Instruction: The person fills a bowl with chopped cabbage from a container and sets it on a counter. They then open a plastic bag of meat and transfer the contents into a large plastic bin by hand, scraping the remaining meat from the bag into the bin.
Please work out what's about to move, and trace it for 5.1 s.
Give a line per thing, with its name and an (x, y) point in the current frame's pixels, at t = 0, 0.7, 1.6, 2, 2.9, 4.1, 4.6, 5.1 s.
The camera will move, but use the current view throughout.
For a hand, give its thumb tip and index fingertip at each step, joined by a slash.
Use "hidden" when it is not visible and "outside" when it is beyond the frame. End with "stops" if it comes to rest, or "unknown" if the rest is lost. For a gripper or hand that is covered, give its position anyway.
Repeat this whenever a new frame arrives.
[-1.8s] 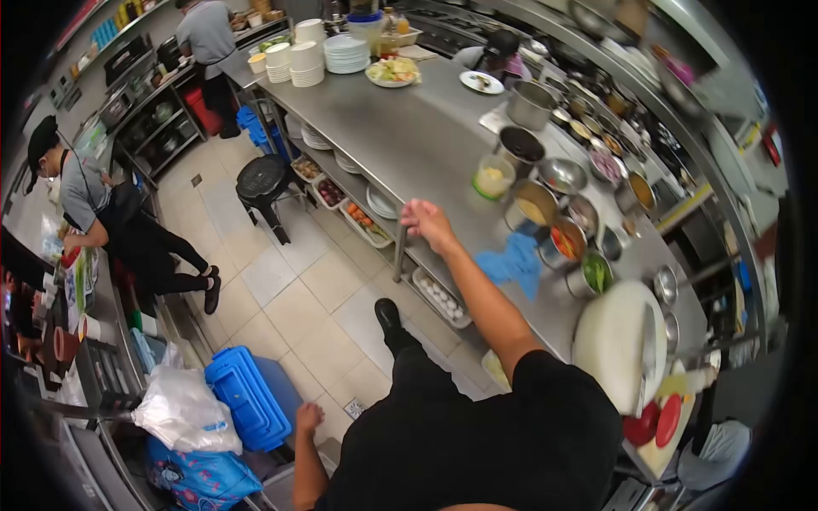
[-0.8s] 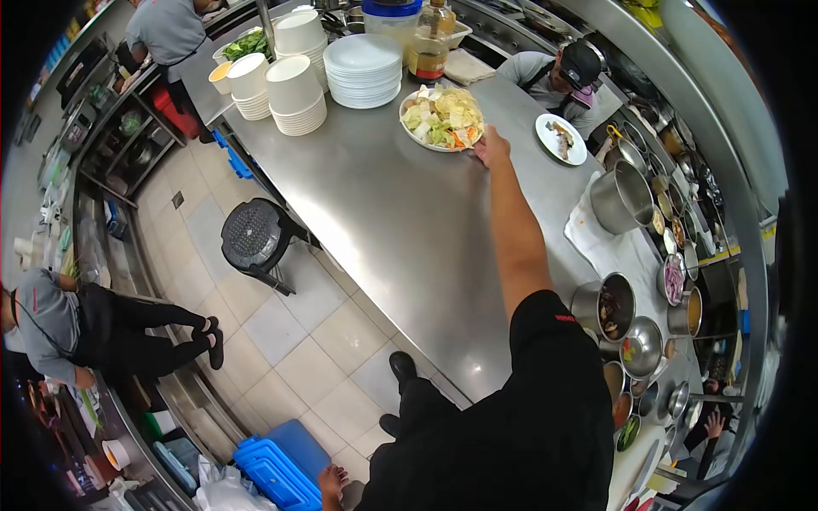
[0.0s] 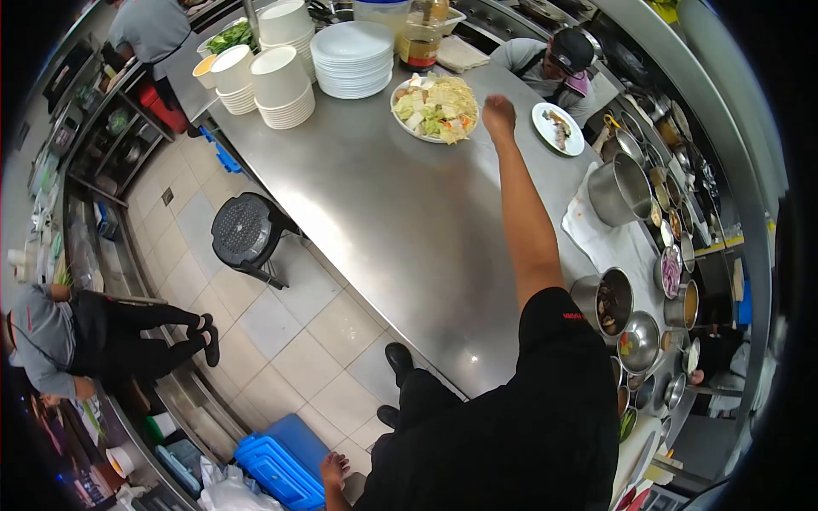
white plate of chopped vegetables and noodles: (435, 109) (439, 115) (650, 315) (660, 392) (564, 331) (514, 367) (525, 381) (534, 494)
left hand: (335, 454)/(338, 454) (332, 447)/(334, 447) (333, 434)/(331, 426) (372, 317)/(370, 300) (405, 122)/(395, 115) (401, 127)/(390, 117) (478, 151)/(462, 151) (544, 510)/outside
right hand: (483, 99)/(484, 102) (463, 137)/(461, 140) (657, 335)/(652, 324) (663, 404)/(656, 396) (569, 379)/(560, 374) (510, 416)/(504, 407) (511, 424)/(504, 418) outside/(509, 506)

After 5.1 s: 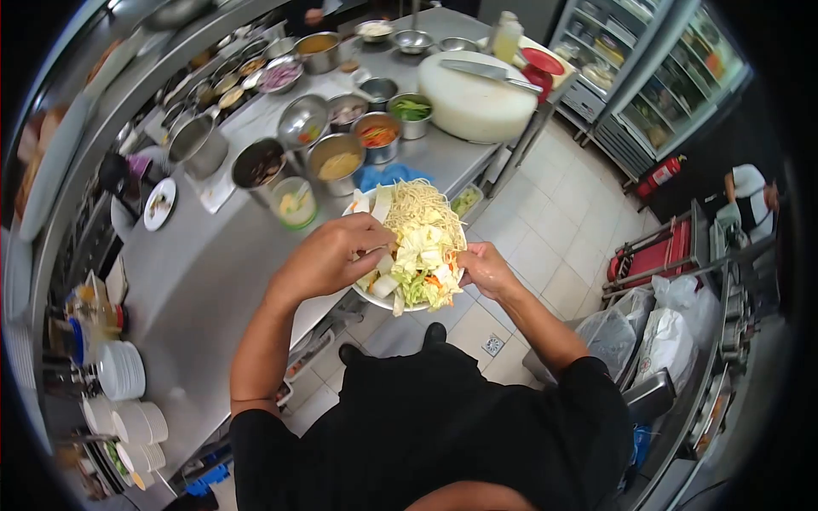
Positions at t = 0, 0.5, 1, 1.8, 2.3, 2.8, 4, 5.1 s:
white plate of chopped vegetables and noodles: (405, 245) (585, 194) (618, 110) (503, 10) (456, 21) stops
left hand: (379, 253)/(393, 243) (504, 136)/(504, 118) (475, 56)/(464, 49) (511, 57)/(498, 57) (565, 92)/(556, 98) (576, 76)/(569, 73) (739, 143)/(731, 138) (485, 282)/(477, 297)
right hand: (454, 257)/(446, 262) (608, 225)/(602, 228) (637, 141)/(634, 142) (515, 18)/(512, 22) (467, 24)/(466, 29) (495, 1)/(492, 1) (696, 64)/(693, 65) (404, 35)/(402, 34)

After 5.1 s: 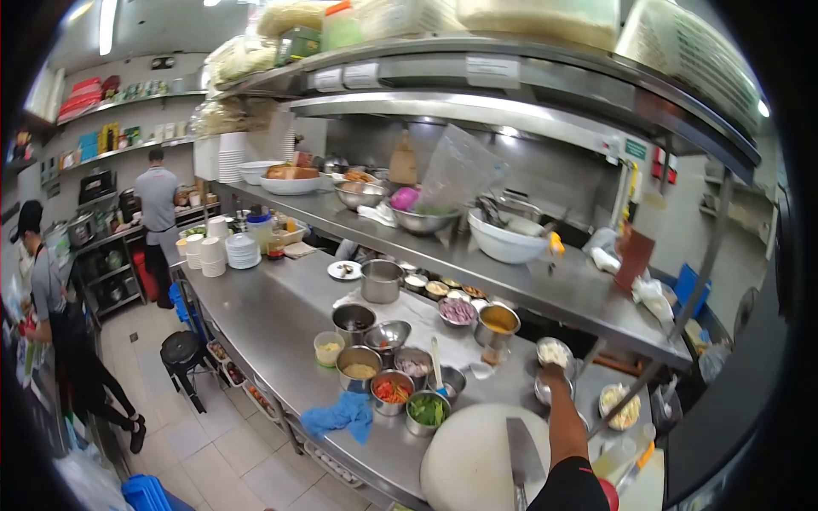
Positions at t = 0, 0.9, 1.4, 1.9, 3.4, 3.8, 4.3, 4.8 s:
small stainless steel bowl: (550, 390) hidden hidden (517, 356) (305, 407) (298, 411) (297, 409) (300, 404)

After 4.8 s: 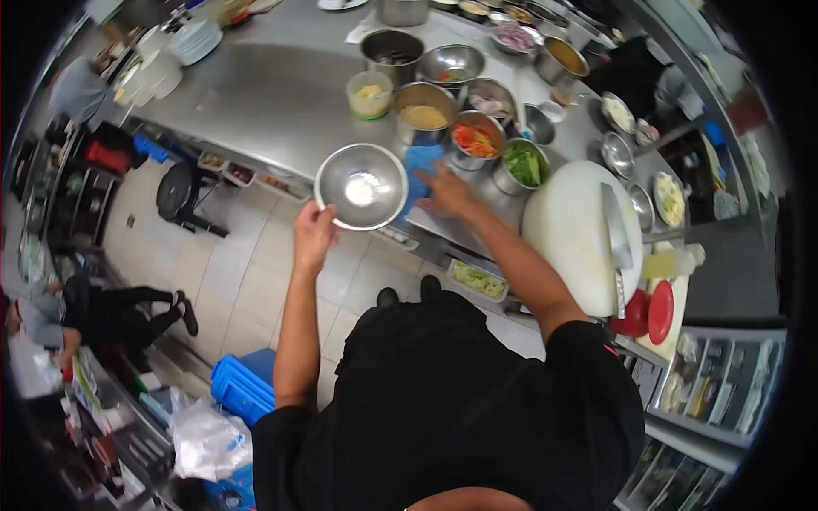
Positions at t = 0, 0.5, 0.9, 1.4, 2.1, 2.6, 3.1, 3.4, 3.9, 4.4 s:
small stainless steel bowl: (362, 187) (398, 188) (389, 177) (320, 219) (389, 296) (493, 349) (489, 354) (437, 346) (426, 327) (485, 357)
blue cleaning cloth: (419, 174) (413, 172) (417, 192) (432, 189) stops
left hand: (332, 208)/(333, 210) (367, 188)/(358, 195) (357, 177)/(348, 181) (291, 234)/(292, 243) (366, 306)/(363, 309) (472, 352)/(467, 355) (467, 360)/(464, 362) (415, 353)/(411, 358) (405, 336)/(403, 339) (469, 355)/(462, 359)
right hand: (421, 196)/(421, 176) (415, 192)/(417, 165) (428, 192)/(428, 177) (465, 208)/(463, 197) (488, 331)/(490, 331) (523, 414)/(522, 416) (526, 388)/(522, 382) (521, 364)/(518, 361) (509, 369)/(511, 367) (523, 413)/(518, 415)

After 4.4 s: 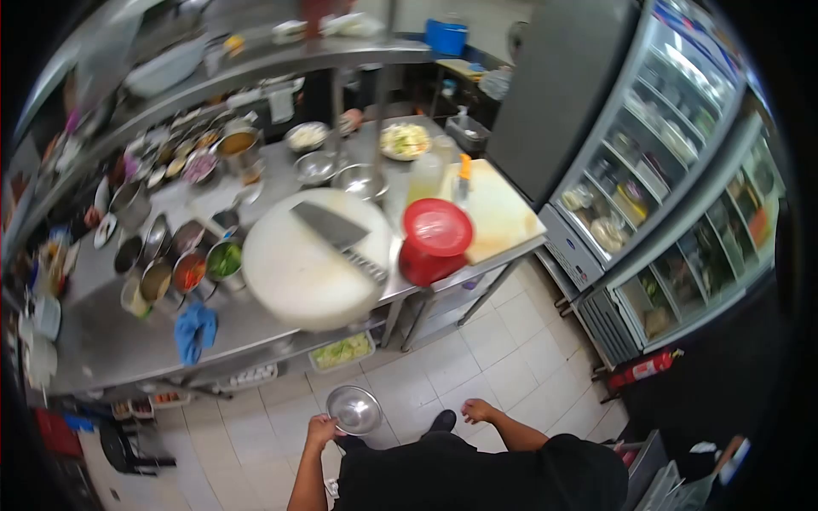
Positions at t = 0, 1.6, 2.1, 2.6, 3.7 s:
small stainless steel bowl: (353, 409) (550, 158) (506, 137) (460, 109) (403, 64)
left hand: (338, 418)/(333, 426) (552, 159)/(554, 165) (509, 138)/(512, 143) (459, 107)/(460, 111) (398, 61)/(399, 61)
right hand: (463, 411)/(462, 416) (572, 256)/(572, 259) (532, 134)/(530, 137) (481, 113)/(485, 111) (427, 43)/(427, 43)

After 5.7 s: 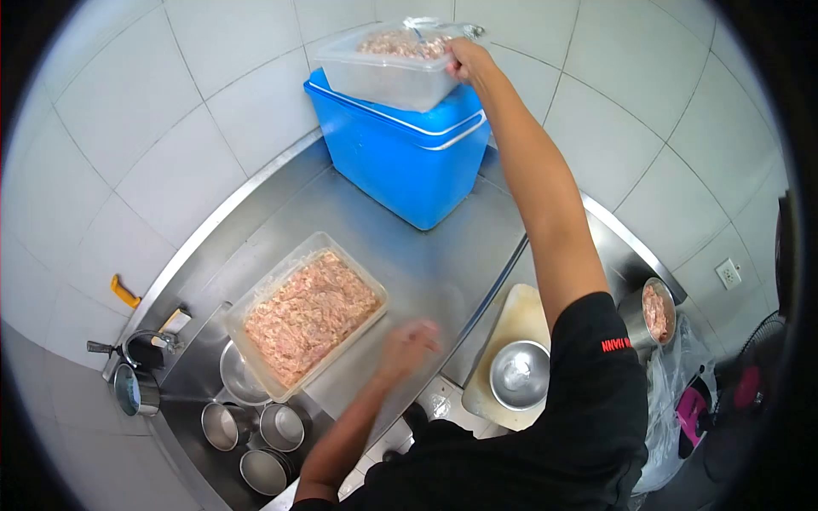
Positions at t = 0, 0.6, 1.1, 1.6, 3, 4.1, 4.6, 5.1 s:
clear plastic bin: (394, 69) (469, 132) (558, 275) (581, 290) stops
knotted plastic bag of meat: (406, 43) (510, 113) (627, 311) (621, 310) (620, 300) (642, 308) (634, 307) (641, 311)
left hand: (428, 329)/(432, 331) (378, 87)/(383, 112) (501, 226)/(497, 229) (541, 267)/(542, 268) (598, 273)/(601, 267) (600, 281)/(601, 276) (594, 270)/(591, 264) (593, 267)/(588, 261)
right hand: (444, 47)/(447, 50) (546, 94)/(543, 94) (621, 274)/(619, 277) (612, 318)/(611, 321) (623, 275)/(626, 275) (605, 275)/(602, 272) (608, 275)/(605, 267) (607, 273)/(610, 268)

